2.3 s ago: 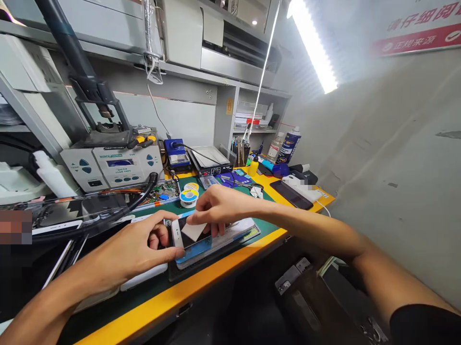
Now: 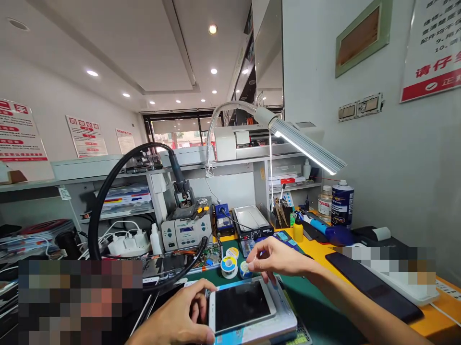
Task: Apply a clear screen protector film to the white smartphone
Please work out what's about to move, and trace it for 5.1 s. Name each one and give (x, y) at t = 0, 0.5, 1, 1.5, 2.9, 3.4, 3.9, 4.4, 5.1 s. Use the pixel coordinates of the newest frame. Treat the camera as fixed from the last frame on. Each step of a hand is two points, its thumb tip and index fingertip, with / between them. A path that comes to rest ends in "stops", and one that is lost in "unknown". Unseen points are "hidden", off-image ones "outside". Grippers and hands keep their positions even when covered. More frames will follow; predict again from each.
white smartphone: (241, 304) (242, 303) (230, 304) (236, 305) (234, 305) (235, 304) (236, 306) (236, 309) (235, 310)
small white squeegee card: (251, 266) (266, 299) (226, 309) (258, 289) (258, 279) (264, 289) (270, 288) (251, 286) (241, 288)
left hand: outside/(217, 296) (218, 336)/(218, 292) (212, 340)/(219, 293) (212, 341)/(217, 295) (218, 339)/(220, 299) (218, 337)/(221, 298) (217, 339)/(221, 295) stops
right hand: (247, 269)/(250, 272) (271, 309)/(262, 303) (231, 324)/(223, 320) (259, 295)/(255, 288) (253, 281)/(262, 279) (259, 296)/(265, 293) (269, 291)/(268, 286) (253, 293)/(250, 289) (243, 292)/(240, 288)

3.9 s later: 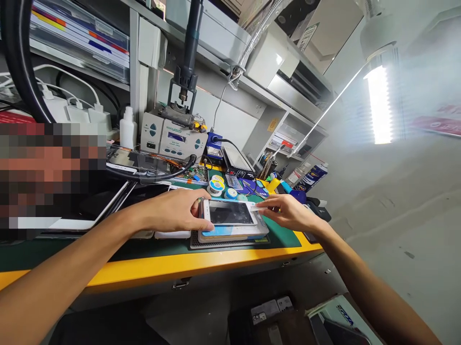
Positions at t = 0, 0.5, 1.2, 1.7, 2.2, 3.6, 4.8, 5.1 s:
small white squeegee card: (258, 209) (245, 204) (235, 202) (263, 217) (252, 217) (240, 213) (238, 214) (222, 211)
left hand: (214, 228)/(211, 203) (215, 228)/(210, 202) (214, 229)/(210, 202) (211, 229)/(209, 204) (213, 229)/(208, 203) (211, 229)/(209, 202) (204, 227)/(206, 202) (203, 226)/(206, 202)
right hand: (260, 211)/(254, 208) (248, 208)/(240, 206) (240, 205)/(232, 203) (266, 222)/(258, 217) (258, 225)/(247, 219) (244, 222)/(235, 217) (232, 212)/(247, 217) (220, 209)/(231, 212)

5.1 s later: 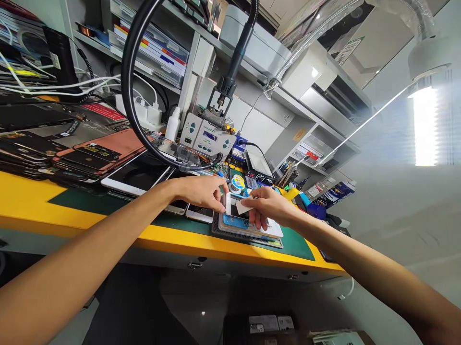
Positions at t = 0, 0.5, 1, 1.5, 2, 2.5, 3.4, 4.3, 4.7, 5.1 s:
small white squeegee card: (243, 206) (245, 202) (236, 199) (241, 196) (233, 194) (273, 207) (269, 204) hidden hidden (266, 206)
left hand: (226, 215)/(229, 196) (226, 214)/(228, 197) (222, 212)/(227, 198) (225, 215)/(229, 196) (224, 217)/(230, 199) (234, 221)/(233, 195) stops
right hand: (241, 205)/(250, 209) (250, 204)/(253, 213) (241, 209)/(240, 213) (246, 204)/(246, 211) (239, 205)/(238, 209) (274, 211)/(266, 207) (274, 212)/(263, 206) unknown

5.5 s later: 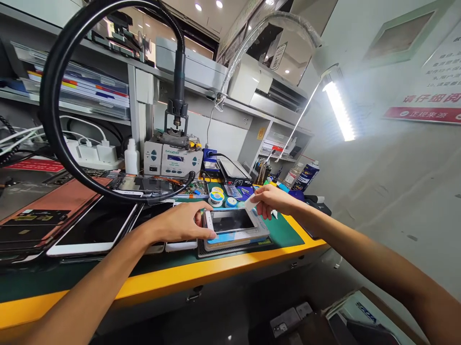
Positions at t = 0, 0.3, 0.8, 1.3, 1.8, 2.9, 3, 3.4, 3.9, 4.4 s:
white smartphone: (232, 220) (230, 220) (224, 223) (231, 221) (226, 222) (220, 223) (219, 222) (230, 220) (231, 221) (228, 208)
small white squeegee card: (251, 202) (245, 209) (217, 217) (254, 217) (238, 221) (219, 224) (213, 225) (251, 185) (264, 219) (264, 219)
left hand: (216, 237)/(212, 215) (215, 236)/(212, 214) (214, 237)/(213, 214) (217, 236)/(212, 214) (215, 236)/(211, 214) (212, 238)/(213, 214) (208, 237)/(213, 213) (213, 233)/(210, 213) (216, 233)/(208, 214) (215, 215)/(206, 199)
right hand: (248, 205)/(254, 205) (244, 209)/(250, 208) (219, 216)/(227, 217) (254, 215)/(263, 219) (240, 220)/(249, 223) (222, 226)/(231, 229) (214, 222)/(225, 225) (253, 185)/(258, 193) (269, 215)/(258, 208) (235, 202)/(240, 202)

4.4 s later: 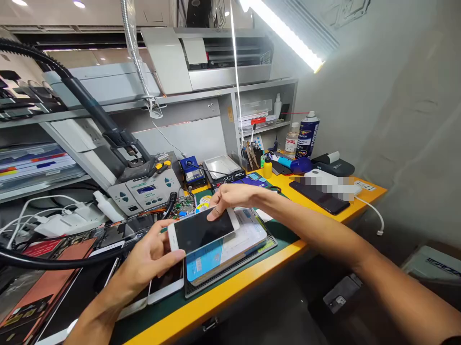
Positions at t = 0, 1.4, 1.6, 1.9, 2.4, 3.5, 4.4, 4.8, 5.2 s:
white smartphone: (204, 229) (195, 215) (198, 216) (201, 219) (194, 218) (199, 227) (187, 213) (184, 212) (175, 214)
crumpled white wipe: hidden (232, 179) (196, 215) (198, 218) (201, 233) (200, 190) (170, 240) stops
left hand: (186, 246)/(180, 225) (188, 196)/(203, 200) (190, 194)/(203, 200) (193, 196)/(200, 206) (189, 196)/(194, 208) (182, 195)/(213, 206) (172, 195)/(192, 196) (171, 197)/(192, 192) (153, 203)/(179, 190)
right hand: (207, 220)/(217, 215) (236, 181)/(243, 180) (204, 215)/(205, 215) (199, 221)/(207, 219) (205, 233)/(211, 229) (202, 190)/(206, 186) (192, 246)/(172, 236) (192, 251)/(172, 242) (194, 253)/(172, 241)

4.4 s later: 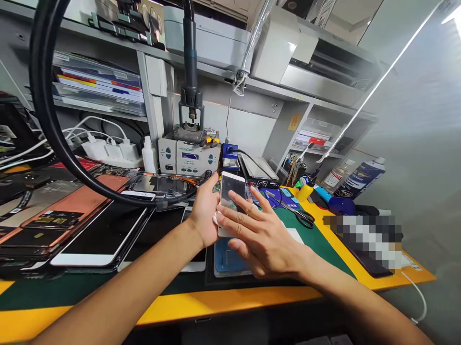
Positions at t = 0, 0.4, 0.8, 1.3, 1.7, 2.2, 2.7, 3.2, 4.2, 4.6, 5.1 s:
white smartphone: (233, 199) (228, 197) (218, 194) (217, 189) (224, 192) (234, 197) (251, 218) (246, 231) stops
crumpled white wipe: (217, 219) (216, 225) (214, 222) (260, 199) (303, 216) (303, 216) hidden hidden hidden hidden hidden
clear screen protector film: hidden hidden hidden hidden hidden hidden (251, 218) (246, 231) (247, 232) (247, 232) (251, 232)
left hand: (225, 175)/(246, 185) (222, 176)/(245, 182) (203, 173)/(231, 173) (207, 170)/(227, 169) unknown
right hand: (234, 237)/(217, 216) (231, 241)/(213, 222) (230, 243)/(213, 220) (270, 204)/(259, 202) (291, 200)/(307, 207) (256, 206)/(251, 210) (274, 216)/(265, 212) (267, 225)/(259, 217) (279, 249)/(258, 218) (280, 247)/(261, 221) (278, 240)/(268, 229)

